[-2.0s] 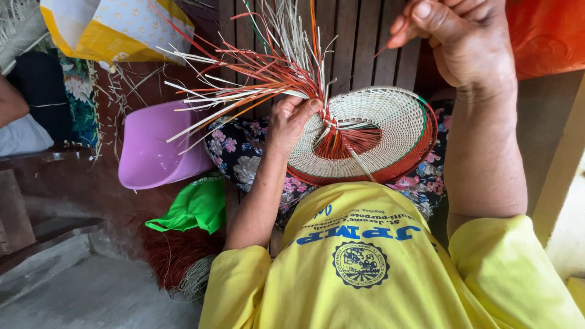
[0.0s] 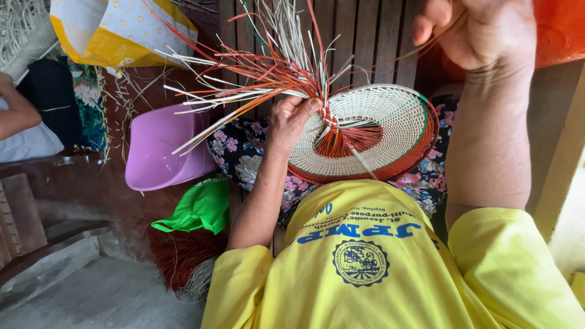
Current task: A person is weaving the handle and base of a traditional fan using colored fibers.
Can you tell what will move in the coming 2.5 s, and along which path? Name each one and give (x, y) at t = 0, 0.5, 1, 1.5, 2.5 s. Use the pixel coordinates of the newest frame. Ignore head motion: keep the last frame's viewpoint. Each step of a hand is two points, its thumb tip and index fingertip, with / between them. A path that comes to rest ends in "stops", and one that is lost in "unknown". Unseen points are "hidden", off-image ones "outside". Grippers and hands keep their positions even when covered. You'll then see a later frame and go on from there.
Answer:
long thin reddish fiber strand: (416, 50) (390, 135) (352, 114) (333, 95) (332, 101)
left hand: (318, 101)/(316, 112) (313, 99)/(309, 109) (314, 103)/(314, 100) (316, 103)/(316, 100) (319, 102)/(317, 111)
right hand: outside/(455, 16) (419, 163)/(407, 165) (354, 131)/(349, 126) (341, 93)/(338, 97) (335, 103)/(335, 97)

